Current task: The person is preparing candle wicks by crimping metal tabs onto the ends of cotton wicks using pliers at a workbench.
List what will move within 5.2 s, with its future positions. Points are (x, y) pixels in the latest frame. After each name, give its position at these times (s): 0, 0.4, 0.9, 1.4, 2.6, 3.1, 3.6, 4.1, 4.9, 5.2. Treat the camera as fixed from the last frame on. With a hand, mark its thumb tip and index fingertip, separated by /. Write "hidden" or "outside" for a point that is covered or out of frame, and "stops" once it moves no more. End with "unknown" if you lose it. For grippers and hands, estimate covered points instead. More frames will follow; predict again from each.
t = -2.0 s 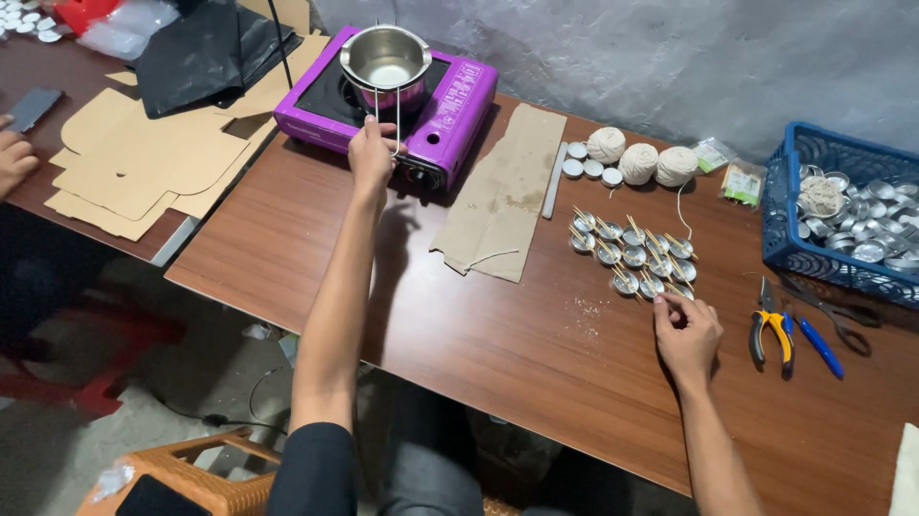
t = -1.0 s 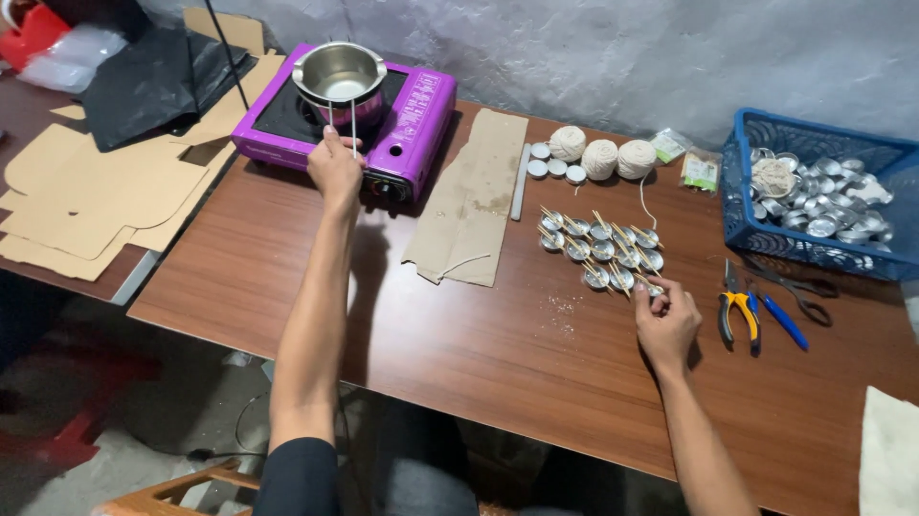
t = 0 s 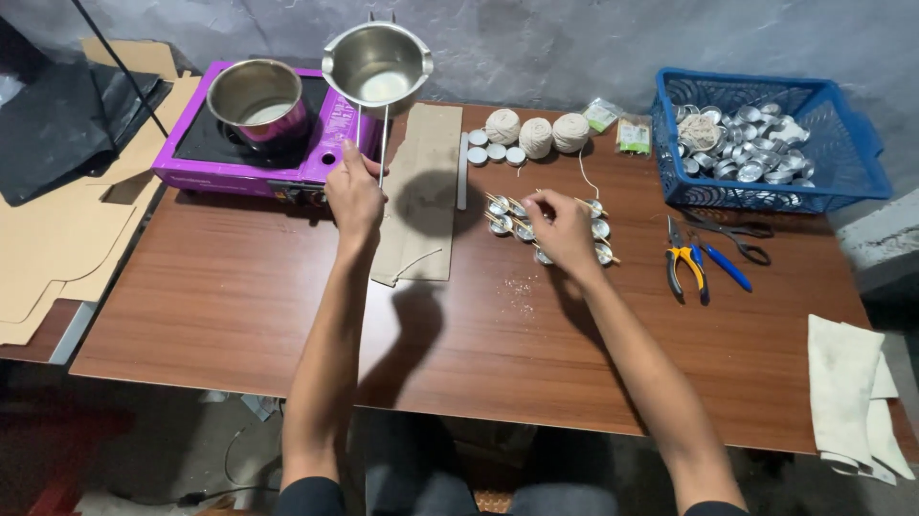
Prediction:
small steel pouring pot with wire handle: (378, 67) (466, 129) (528, 153) (565, 147) (654, 211) (648, 210) (649, 207) (643, 206) stops
left hand: (349, 144)/(386, 170) (429, 194)/(459, 221) (494, 210)/(523, 240) (504, 222)/(531, 247) (424, 240)/(420, 256) stops
right hand: (525, 203)/(524, 204) (483, 176)/(474, 183) (525, 195)/(522, 193) (568, 188)/(566, 186) (648, 253)/(654, 251) (637, 252)/(653, 248) (636, 250)/(651, 244) (632, 250)/(647, 243) stops

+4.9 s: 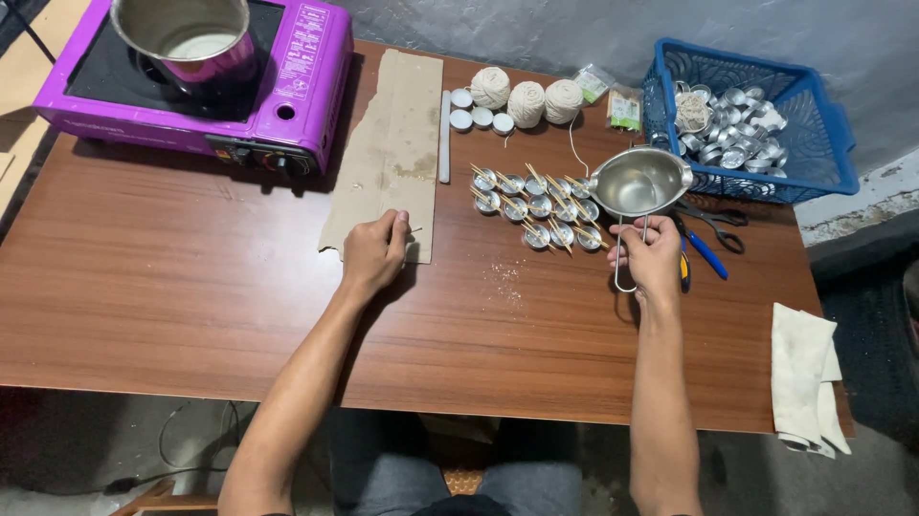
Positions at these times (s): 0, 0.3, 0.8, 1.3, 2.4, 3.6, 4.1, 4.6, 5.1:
small steel pouring pot with wire handle: (639, 183) (640, 183) (639, 183) (639, 183) (638, 183) (628, 165) stops

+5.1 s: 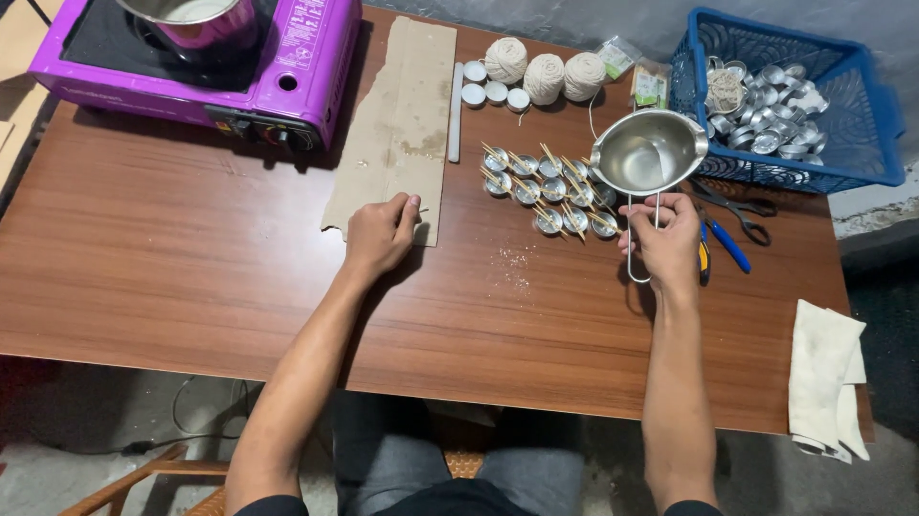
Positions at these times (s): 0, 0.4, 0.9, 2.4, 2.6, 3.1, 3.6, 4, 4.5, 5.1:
small steel pouring pot with wire handle: (649, 153) (647, 153) (648, 153) (649, 153) (650, 153) (648, 153) (647, 153) (645, 154) (652, 151) (622, 143)
right hand: (632, 212)/(649, 201) (629, 213)/(648, 201) (630, 212)/(647, 201) (632, 213)/(648, 202) (631, 214)/(648, 202) (630, 214)/(647, 203) (629, 213)/(647, 202) (628, 213)/(645, 202) (642, 209)/(659, 197) (612, 206)/(629, 192)

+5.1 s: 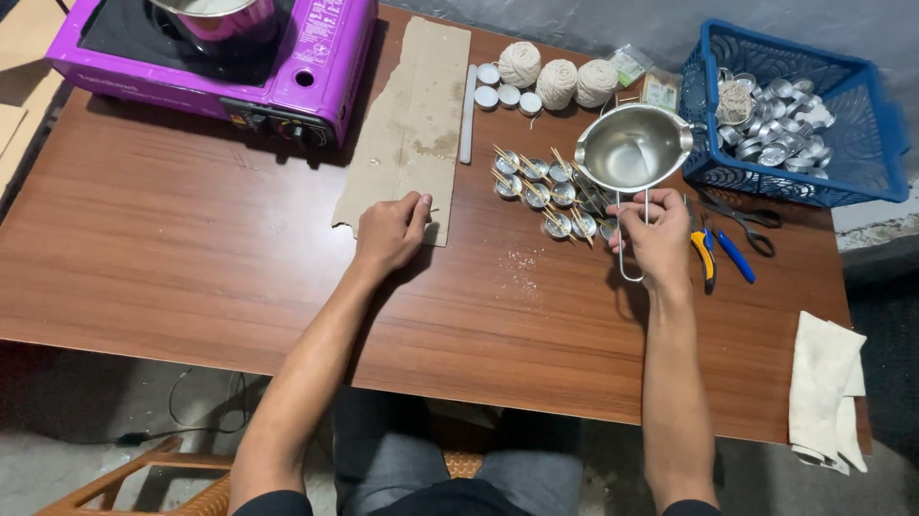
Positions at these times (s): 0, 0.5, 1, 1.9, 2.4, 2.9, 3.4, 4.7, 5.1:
small steel pouring pot with wire handle: (633, 149) (633, 148) (634, 149) (633, 150) (630, 147) (612, 145) (608, 141) (609, 144) (593, 134)
right hand: (621, 212)/(638, 198) (617, 212)/(633, 199) (617, 212)/(634, 199) (616, 212)/(633, 200) (619, 209)/(637, 197) (599, 207)/(616, 194) (597, 204)/(614, 191) (598, 205)/(615, 192) (585, 197)/(603, 184)

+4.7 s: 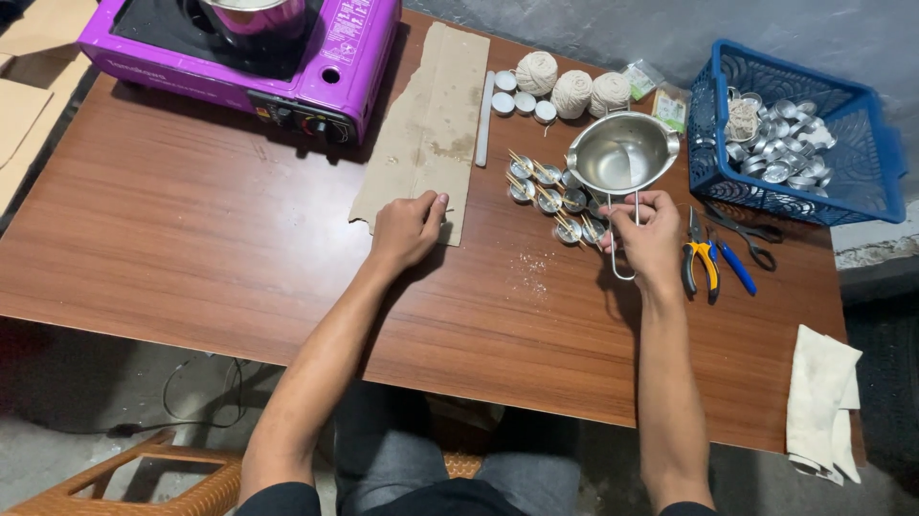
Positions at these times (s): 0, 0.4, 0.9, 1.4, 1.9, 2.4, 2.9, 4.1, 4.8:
small steel pouring pot with wire handle: (623, 153) (609, 144) (592, 137) (590, 139) (587, 141) (588, 142) (590, 155) (588, 167) (590, 164)
right hand: (611, 212)/(627, 200) (598, 203)/(616, 192) (580, 198)/(598, 188) (579, 200)/(596, 189) (578, 202)/(595, 189) (580, 203)/(596, 189) (586, 215)/(604, 203) (578, 227)/(596, 215) (579, 225)/(596, 213)

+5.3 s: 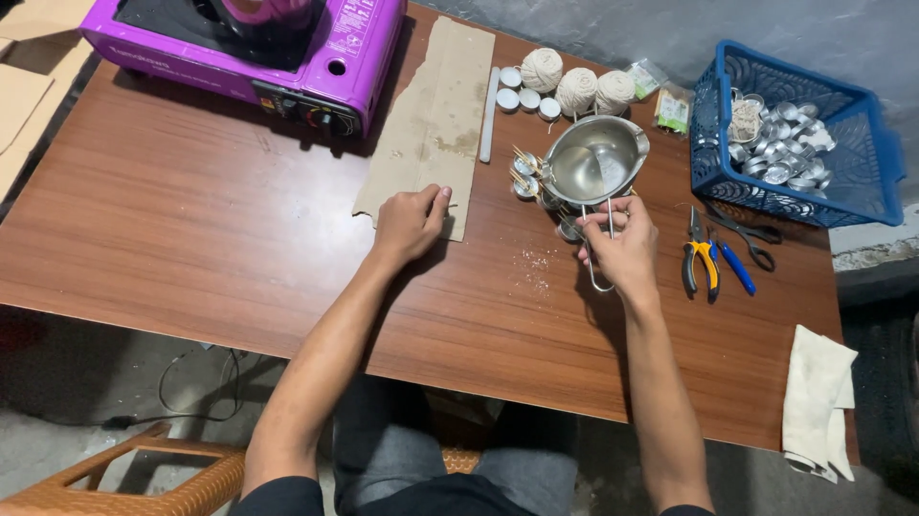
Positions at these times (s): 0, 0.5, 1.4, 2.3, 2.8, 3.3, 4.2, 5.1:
small steel pouring pot with wire handle: (596, 161) (596, 160) (619, 173) stops
right hand: (585, 222)/(601, 210) (588, 223)/(604, 211) (606, 234)/(625, 223) stops

